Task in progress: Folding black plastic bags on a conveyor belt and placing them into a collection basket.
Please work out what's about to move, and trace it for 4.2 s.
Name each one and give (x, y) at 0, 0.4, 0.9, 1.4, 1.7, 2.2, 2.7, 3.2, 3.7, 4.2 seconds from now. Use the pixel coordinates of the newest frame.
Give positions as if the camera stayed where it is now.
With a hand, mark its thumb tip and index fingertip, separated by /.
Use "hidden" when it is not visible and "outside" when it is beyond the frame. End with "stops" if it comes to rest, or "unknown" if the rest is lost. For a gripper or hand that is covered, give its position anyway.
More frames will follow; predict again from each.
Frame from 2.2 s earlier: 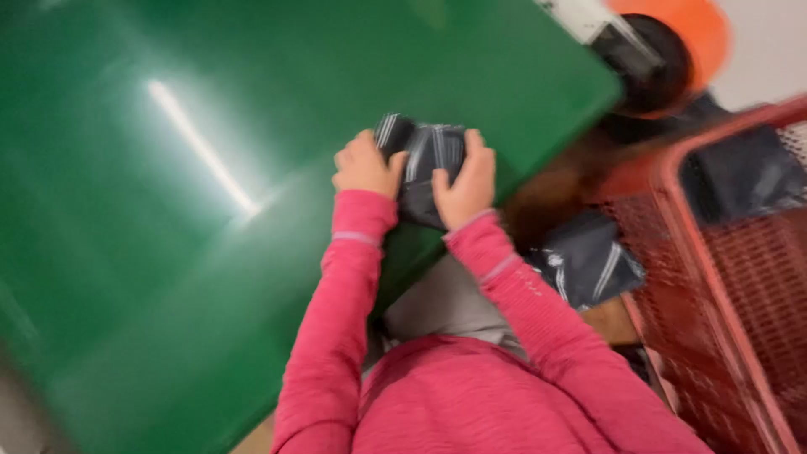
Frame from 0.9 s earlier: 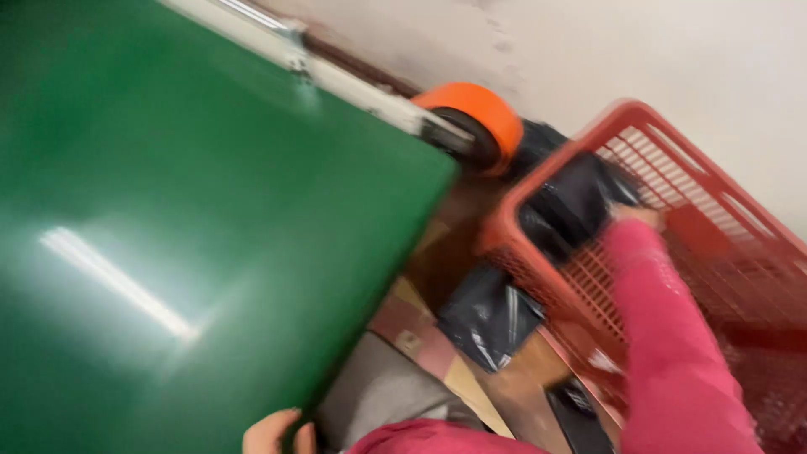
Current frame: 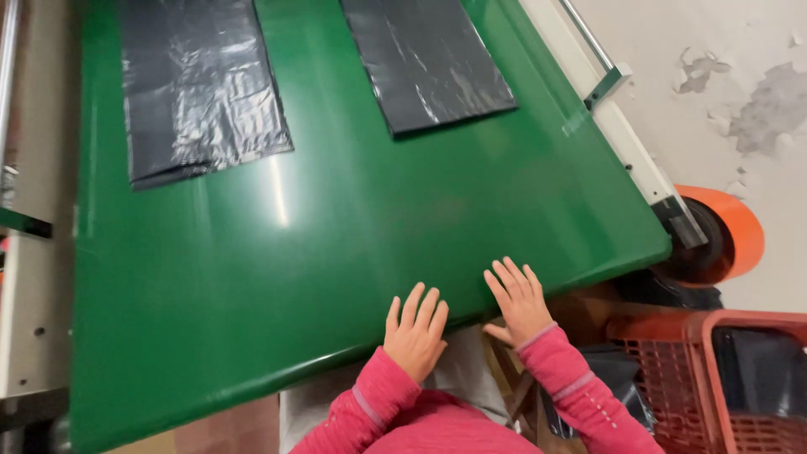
black plastic bag: (426, 57) (426, 57) (469, 223) (452, 200) (450, 195) (448, 195) (466, 219) (471, 228) (493, 226) (493, 226)
black plastic bag: (202, 82) (202, 82) (202, 82) (202, 82) (202, 82) (202, 82) (202, 82) (202, 82) (202, 82) (180, 284)
left hand: (444, 344)/(445, 305) (450, 325)/(452, 281) (452, 340)/(456, 323) (384, 144)/(372, 142) (390, 132)/(375, 124) (342, 182)/(387, 181) (417, 272)/(415, 266) (441, 199)/(434, 214) (398, 258)/(368, 232) (214, 432)/(181, 393)
right hand: (485, 330)/(488, 271) (495, 313)/(500, 260) (591, 306)/(586, 293) (493, 136)/(496, 124) (478, 136)/(481, 113) (513, 194)/(511, 190) (459, 277)/(451, 247) (495, 250)/(489, 233) (475, 278)/(500, 253) (285, 395)/(249, 367)

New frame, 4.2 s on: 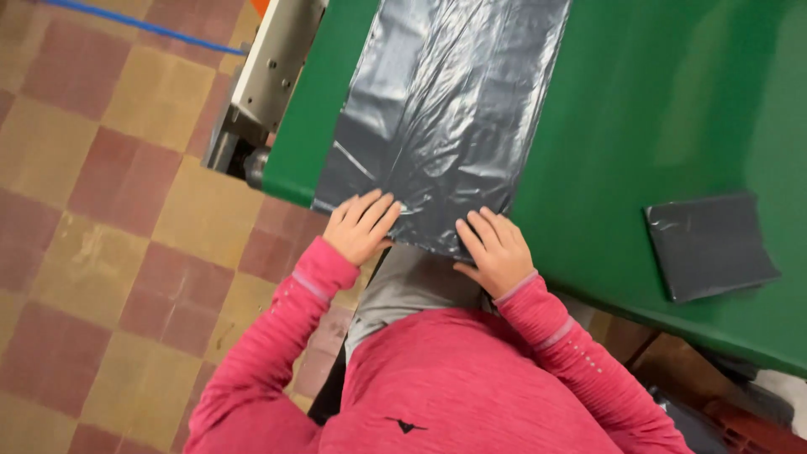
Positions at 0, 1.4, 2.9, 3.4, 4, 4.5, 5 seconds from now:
black plastic bag: (710, 246) (710, 246) (710, 246) (710, 246) (722, 282) outside outside
black plastic bag: (441, 113) (477, 122) (536, 170) (688, 237) (744, 281) outside outside
left hand: (389, 249)/(397, 202) (463, 44)/(449, 23) (535, 144)/(516, 140) (688, 220)/(701, 208) (763, 260)/(759, 228) outside (750, 345)/(785, 333)
right hand: (460, 263)/(460, 221) (537, 54)/(544, 40) (565, 194)/(558, 180) (705, 263)/(744, 258) (778, 304)/outside outside outside

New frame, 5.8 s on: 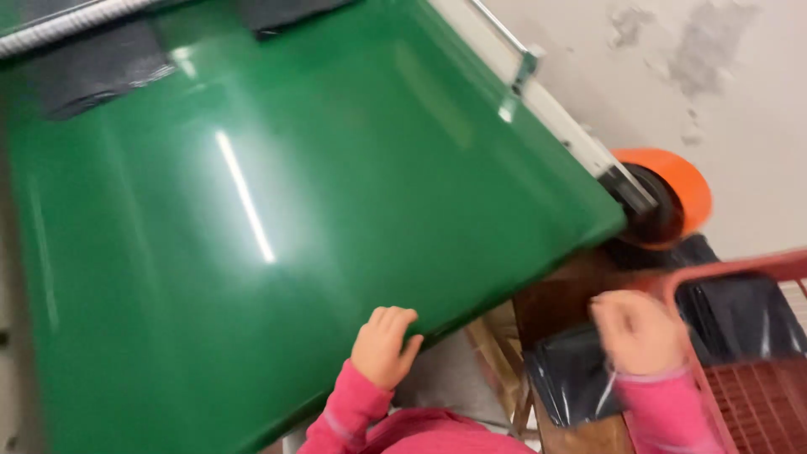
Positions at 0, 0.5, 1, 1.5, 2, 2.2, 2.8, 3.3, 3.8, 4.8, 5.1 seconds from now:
black plastic bag: (293, 13) (293, 13) (293, 13) (392, 207) (385, 208) (387, 197) (380, 185) (372, 202) (393, 224) (442, 220) (433, 234)
left hand: (417, 337)/(413, 315) (386, 372)/(367, 332) (392, 364)/(379, 311) (413, 339)/(416, 329) (272, 171)/(295, 178) (308, 177)/(300, 178) (320, 155)/(304, 145) (278, 206)/(313, 197) (374, 280)/(366, 277) (367, 247)/(360, 235) outside/(148, 421)
right hand: (608, 302)/(611, 302) (409, 331)/(408, 277) (443, 332)/(443, 277) (525, 303)/(516, 273) (425, 146)/(429, 133) (406, 130)/(409, 120) (394, 132)/(395, 113) (424, 201)/(416, 196) (384, 276)/(365, 256) (390, 240)/(384, 213) (293, 361)/(279, 295)

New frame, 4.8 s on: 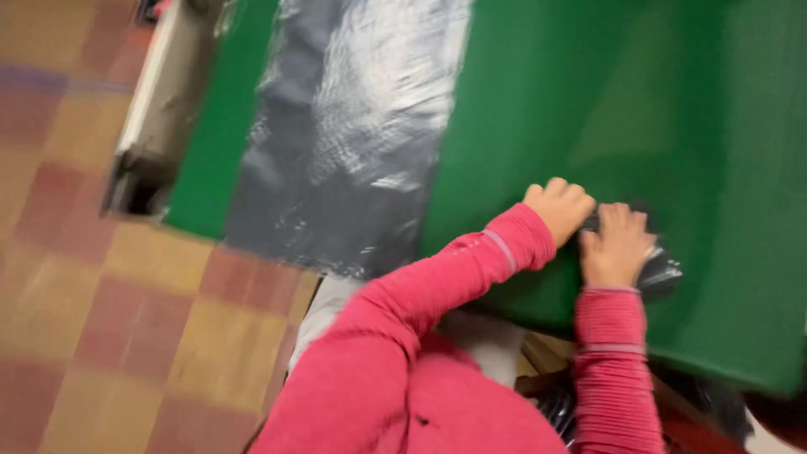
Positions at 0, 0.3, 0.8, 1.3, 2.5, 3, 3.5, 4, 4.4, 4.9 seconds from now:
black plastic bag: (634, 248) (606, 250) (606, 250) (606, 250) (606, 250) (606, 250) (606, 250) (606, 250) (637, 256) (624, 257)
black plastic bag: (353, 126) (353, 126) (304, 153) (371, 161) (372, 174) (385, 176) (408, 181) (424, 178) (659, 261) (643, 259)
left hand: (575, 226)/(576, 209) (319, 304)/(300, 225) (222, 303)/(230, 279) (270, 96)/(266, 82) (261, 135)/(272, 119) (313, 207)/(325, 196) (365, 143)/(377, 170) (424, 172)/(413, 163) (646, 228)/(629, 218) (659, 237)/(640, 210)
right hand: (582, 230)/(604, 203) (442, 272)/(478, 207) (352, 302)/(337, 295) (464, 129)/(470, 118) (434, 205)/(428, 198) (362, 236)/(356, 205) (425, 227)/(420, 215) (448, 209)/(452, 204) (698, 282)/(762, 293) (681, 278)/(731, 284)

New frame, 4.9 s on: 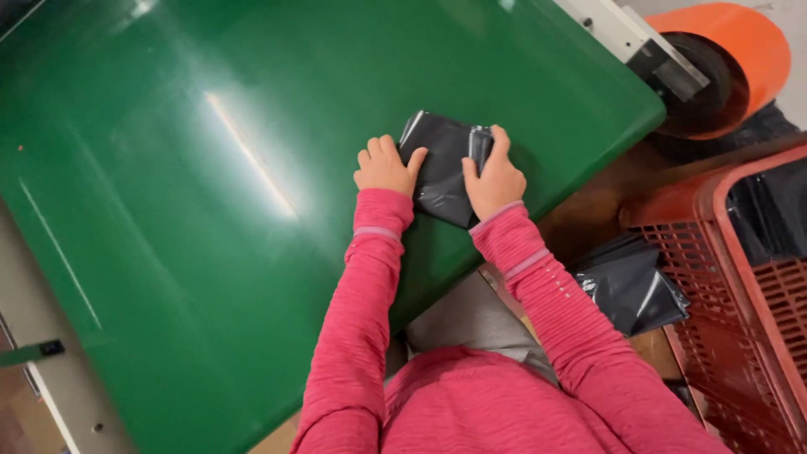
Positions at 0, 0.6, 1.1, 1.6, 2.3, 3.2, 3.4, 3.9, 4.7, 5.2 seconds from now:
black plastic bag: (446, 172) (523, 177) outside (780, 231) stops
black plastic bag: (445, 166) (524, 169) outside (780, 231) stops
black plastic bag: hidden hidden hidden (338, 53) (388, 224) (383, 170) (379, 174) (383, 186) (433, 184) (438, 185)
left hand: (423, 149)/(391, 147) (537, 185)/(542, 161) (392, 304)/(381, 286) (440, 321)/(420, 290) (416, 363)/(415, 351) (296, 153)/(287, 161) (321, 154)/(296, 143) (281, 219)/(326, 194) (385, 179)/(401, 199) (395, 172)/(380, 180)
right hand: (467, 159)/(499, 126) (573, 175)/(582, 125) outside outside (547, 283)/(528, 269) (380, 100)/(371, 74) (381, 105)/(377, 86) (440, 175)/(427, 172) (447, 233)/(438, 230) (474, 197)/(474, 187)

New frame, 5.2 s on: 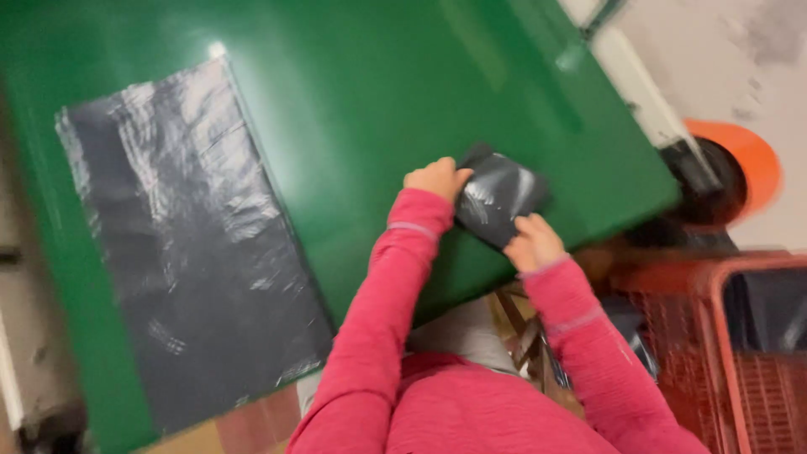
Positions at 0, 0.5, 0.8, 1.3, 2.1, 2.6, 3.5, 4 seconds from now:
black plastic bag: (498, 198) (487, 212) stops
black plastic bag: (192, 246) (192, 246) (215, 258) (265, 280) (281, 233) (275, 250) (338, 259) (345, 243)
left hand: (470, 171)/(450, 176) (234, 424)/(162, 382) outside/(158, 429) outside/(130, 441) (117, 222)/(86, 220) (79, 285)/(153, 259) (277, 300)/(296, 306) (303, 253)/(282, 254)
right hand: (526, 220)/(527, 210) (285, 415)/(250, 367) (274, 411)/(233, 382) (345, 340)/(335, 328) (250, 176)/(245, 153) (252, 238)/(235, 228) (335, 334)/(327, 325) (369, 264)/(359, 260)

